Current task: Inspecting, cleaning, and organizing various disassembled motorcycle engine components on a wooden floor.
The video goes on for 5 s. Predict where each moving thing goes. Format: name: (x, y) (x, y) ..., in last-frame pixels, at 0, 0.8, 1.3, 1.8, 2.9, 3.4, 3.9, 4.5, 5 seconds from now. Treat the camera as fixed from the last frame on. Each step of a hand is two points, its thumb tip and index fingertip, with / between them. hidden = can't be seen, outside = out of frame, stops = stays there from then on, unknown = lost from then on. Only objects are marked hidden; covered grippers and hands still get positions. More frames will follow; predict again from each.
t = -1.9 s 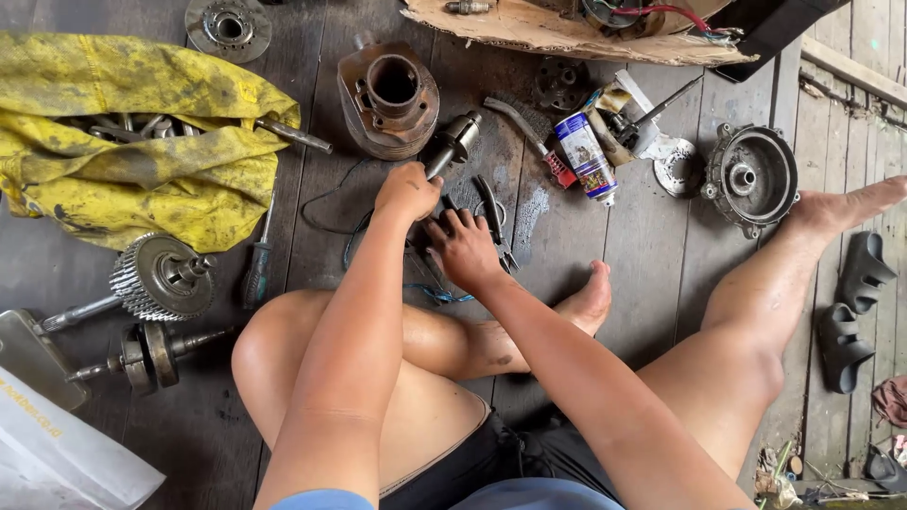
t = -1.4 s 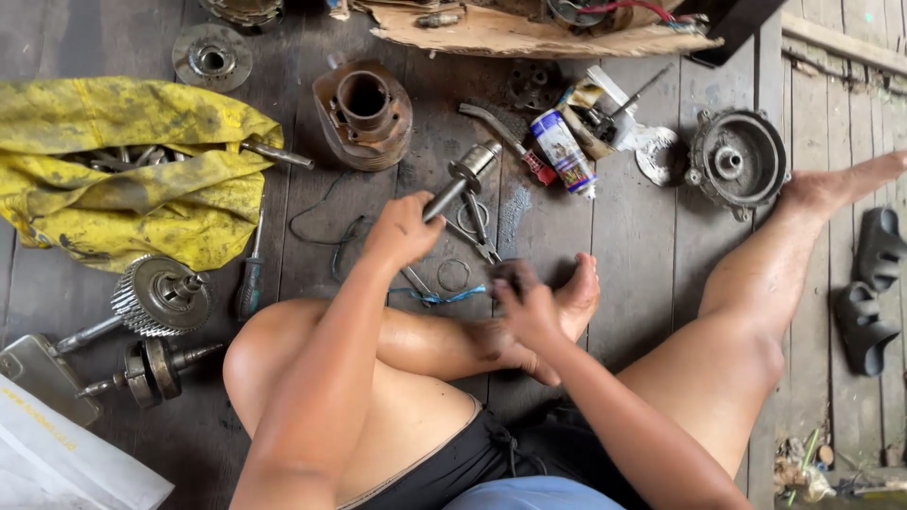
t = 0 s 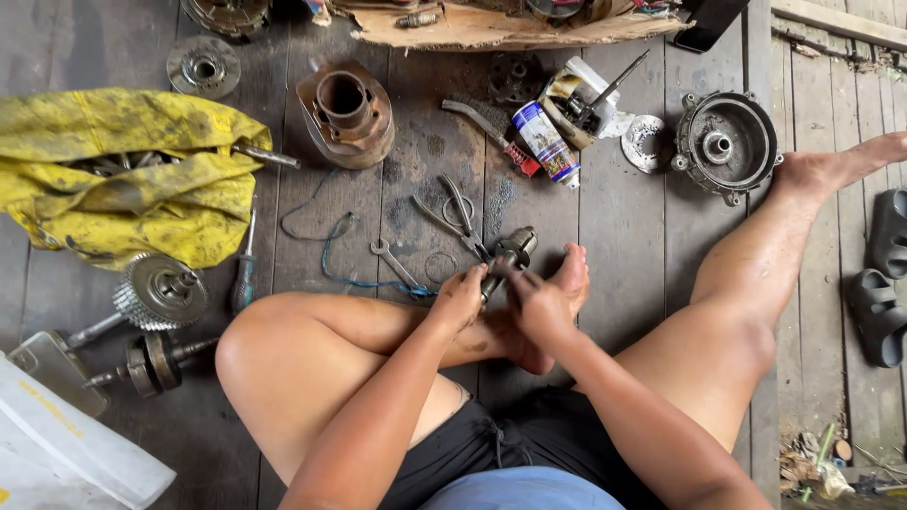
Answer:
steel shaft with collar: (506, 259) (505, 251) (505, 252) (509, 251) (515, 258) (525, 257) (528, 261) (522, 248) (525, 241)
dark sandpaper strip: (505, 271) (496, 271) (495, 268) (511, 262) (509, 295) (514, 286) (517, 287) (513, 277) (518, 297)
metal pliers: (459, 225) (459, 225) (459, 225) (459, 225) (459, 225) (459, 225) (459, 225) (459, 225) (446, 204)
left hand: (486, 268)/(490, 290) (481, 261)/(476, 284) (469, 260)/(466, 293) (473, 270)/(469, 288) (500, 267)/(482, 299) (496, 266)/(494, 296) (499, 264)/(494, 289) (502, 270)/(489, 282) (506, 281)/(498, 284)
right hand: (510, 300)/(504, 270) (507, 290)/(492, 268) (512, 296)/(490, 263) (513, 278)/(500, 245) (505, 296)/(509, 274) (510, 295)/(501, 264) (509, 290)/(511, 267) (501, 291)/(520, 241) (446, 234)/(465, 232)

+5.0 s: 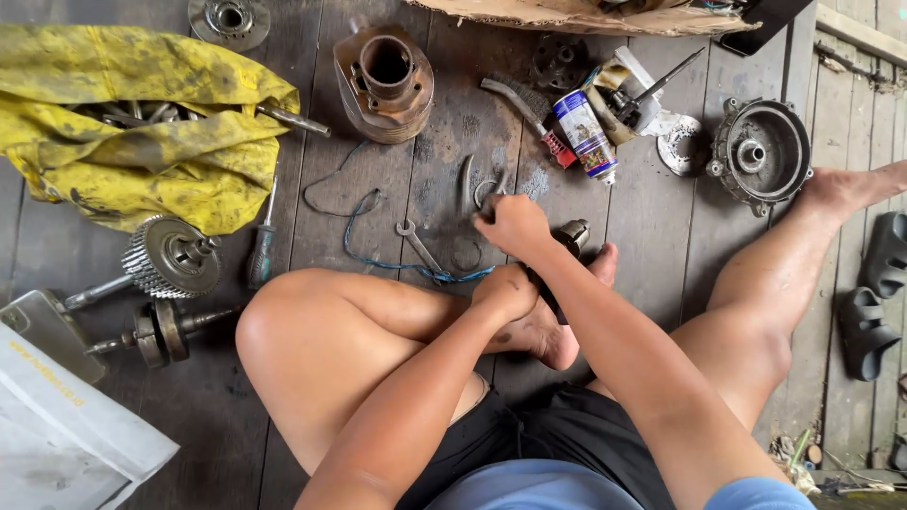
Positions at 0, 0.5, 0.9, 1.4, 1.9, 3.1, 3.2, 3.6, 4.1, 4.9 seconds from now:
steel shaft with collar: (563, 241) (558, 246) (559, 245) (552, 258) (571, 224) (555, 261) (557, 261) (576, 234) (571, 242) (571, 252)
dark sandpaper strip: (548, 297) (550, 317) (547, 323) (545, 314) (542, 323) (556, 324) (559, 320) (548, 296) (550, 298) (555, 290)
metal pliers: (479, 191) (458, 213) stops
thin wire ring: (466, 255) (466, 255) (474, 259) (483, 186) (386, 128) hidden hidden hidden hidden hidden
flat steel washer ring: (488, 193) (488, 193) (488, 193) (488, 193) (488, 193) (488, 193) (488, 193) (492, 204) (587, 152) (231, 12)
left hand: (540, 280)/(526, 281) (531, 296)/(521, 296) (535, 302)/(521, 298) (527, 298)/(523, 298) (529, 288)/(526, 295) (548, 283)/(545, 294) (544, 283)/(545, 294) (532, 275)/(527, 281) (536, 275)/(526, 286) (539, 261)/(524, 284)
right hand: (476, 223)/(494, 222) (476, 254)/(493, 251) (480, 250)/(496, 250) (495, 193)/(497, 182) (391, 124)/(399, 124) (479, 156)/(479, 151) (503, 198)/(507, 179) (500, 193)/(509, 191) (606, 159)/(611, 164) (543, 302)/(557, 261)

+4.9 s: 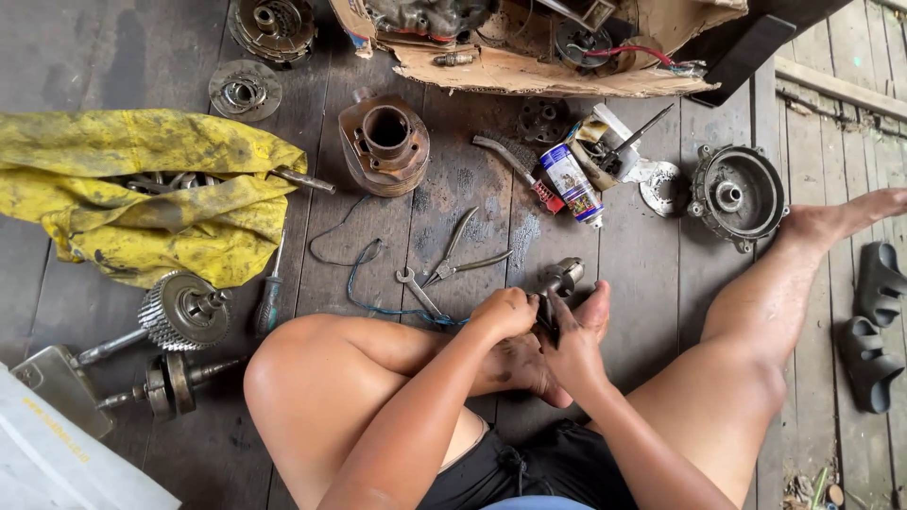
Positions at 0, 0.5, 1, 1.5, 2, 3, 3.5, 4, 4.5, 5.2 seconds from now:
steel shaft with collar: (558, 283) (537, 285) (546, 285) (548, 287) (548, 287) (548, 288) (532, 277) (531, 267) (531, 273) (524, 277)
dark sandpaper strip: (547, 320) (533, 316) (533, 320) (531, 317) (530, 316) (528, 314) (515, 310) (519, 310) (515, 312) (533, 287)
left hand: (529, 294)/(518, 316) (513, 280)/(508, 317) (524, 279)/(507, 320) (521, 290)/(508, 316) (516, 300)/(502, 306) (508, 322)/(497, 310) (504, 305)/(480, 292) (502, 295)/(489, 313) (493, 291)/(488, 320) (502, 309)/(490, 317)
right hand: (537, 333)/(548, 293) (523, 323)/(529, 305) (526, 327)/(539, 287) (520, 328)/(523, 307) (517, 326)/(524, 307) (522, 321)/(518, 304) (514, 316)/(502, 291) (512, 313)/(506, 291) (505, 321)/(504, 302) (532, 302)/(523, 277)

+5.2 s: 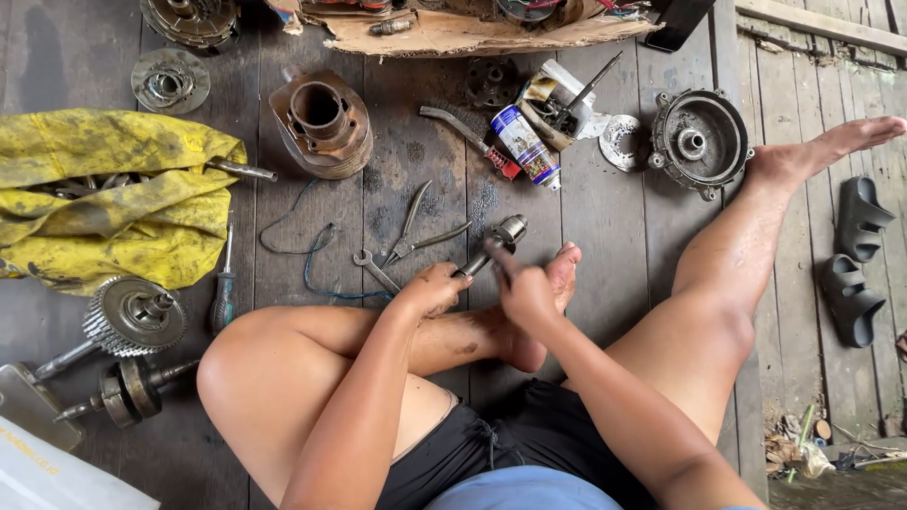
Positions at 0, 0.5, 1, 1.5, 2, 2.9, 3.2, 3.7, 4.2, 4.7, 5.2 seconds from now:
dark sandpaper strip: (497, 256) (489, 260) (487, 269) (489, 262) (495, 264) (485, 282) (477, 286) (467, 280) (477, 276) (473, 281) (470, 296)
left hand: (468, 282)/(459, 292) (458, 276)/(457, 292) (466, 295)/(449, 288) (458, 264)/(459, 285) (467, 296)/(452, 291) (467, 281)/(465, 285) (450, 273)/(456, 282) (454, 271)/(449, 285) (466, 278)/(450, 295) (452, 273)/(448, 288) (460, 258)/(448, 282)
right hand: (497, 272)/(486, 247) (488, 279)/(477, 250) (484, 286)/(471, 257) (485, 282)/(475, 252) (492, 285)/(483, 252) (482, 295)/(475, 264) (477, 304)/(467, 266) (466, 302)/(458, 272) (471, 296)/(464, 264) (466, 301)/(461, 272) (471, 310)/(459, 280)

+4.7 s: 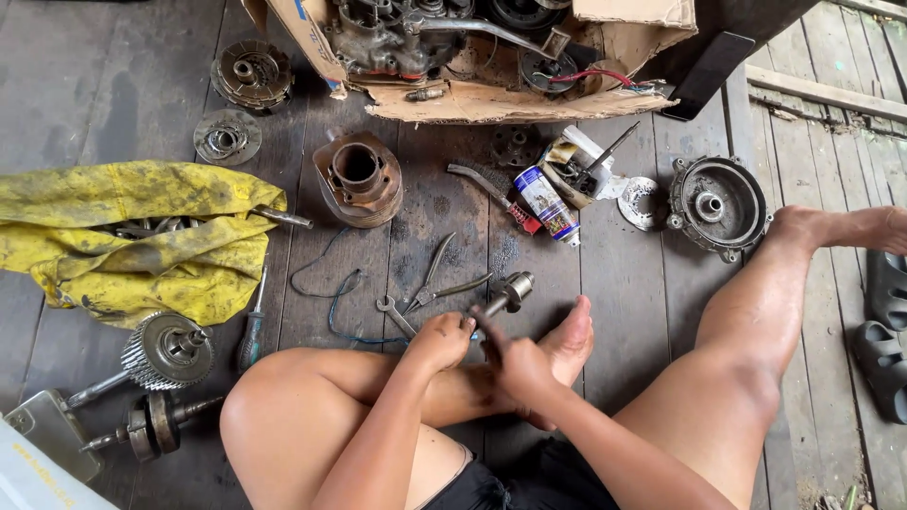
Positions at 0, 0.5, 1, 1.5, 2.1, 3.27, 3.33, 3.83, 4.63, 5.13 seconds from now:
steel shaft with collar: (499, 300) (499, 300) (502, 298) (505, 298) (503, 297) (501, 285) (501, 283) (526, 339) (474, 299) (483, 289)
dark sandpaper strip: (488, 331) (484, 345) (494, 341) (483, 345) (489, 343) (496, 342) (496, 342) (485, 352) (467, 366) (467, 357)
flat metal plate with large hole: hidden hidden hidden hidden hidden hidden hidden hidden outside (594, 227)
left hand: (468, 323)/(463, 337) (477, 309)/(464, 331) (482, 317)/(465, 342) (474, 316)/(463, 351) (482, 315)/(471, 340) (480, 302)/(475, 323) (482, 305)/(472, 323) (500, 365)/(478, 367) (462, 335)/(446, 342) (464, 313)/(450, 326)
right hand: (480, 350)/(476, 321) (484, 360)/(474, 329) (491, 356)/(484, 322) (478, 366)/(473, 331) (490, 361)/(477, 326) (479, 141)/(472, 100) (467, 70)/(462, 45) unknown

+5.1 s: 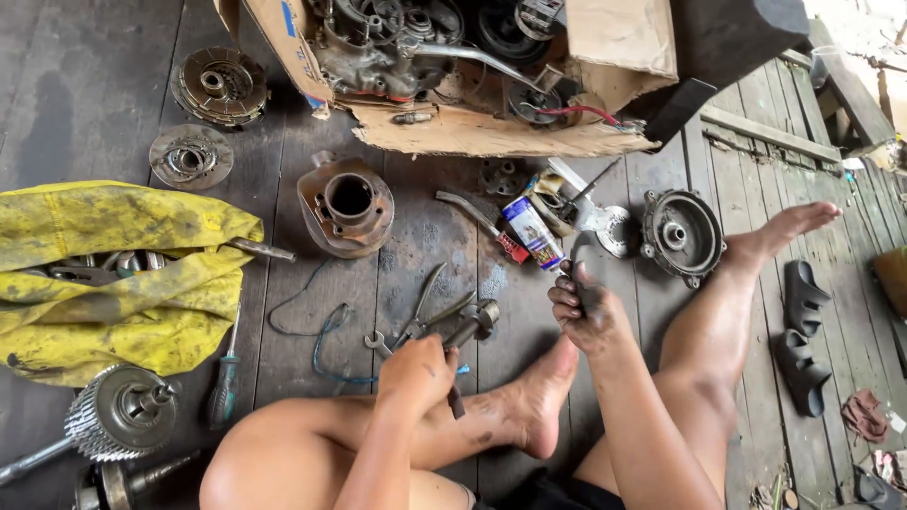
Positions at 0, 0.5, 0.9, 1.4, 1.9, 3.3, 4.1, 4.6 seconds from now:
steel shaft with collar: (469, 327) (482, 331) (487, 329) (503, 329) (505, 343) (498, 354) (502, 349) (509, 359)
dark sandpaper strip: (455, 399) (462, 402) (482, 394) (506, 383) (507, 384) (531, 306) (519, 286) (519, 286)
flat metal plate with large hole: (584, 269) (524, 194) (484, 184) stops
blue and white spray can: (533, 232) (533, 232) (533, 232) (533, 232) (533, 232) (533, 232) (827, 349) (636, 389)
left hand: (451, 354)/(435, 367) (461, 357)/(445, 363) (471, 354)/(457, 364) (489, 356)/(481, 367) (487, 342)/(478, 378) (484, 366)/(467, 375) (470, 364)/(460, 376) (474, 371)/(463, 371)
right hand: (583, 265)/(568, 265) (552, 206)/(552, 206) (485, 373)/(489, 348) (502, 392)/(502, 359) (501, 378)/(506, 359) (528, 320)/(538, 300) (863, 361)/(856, 322) (652, 386)/(664, 363)

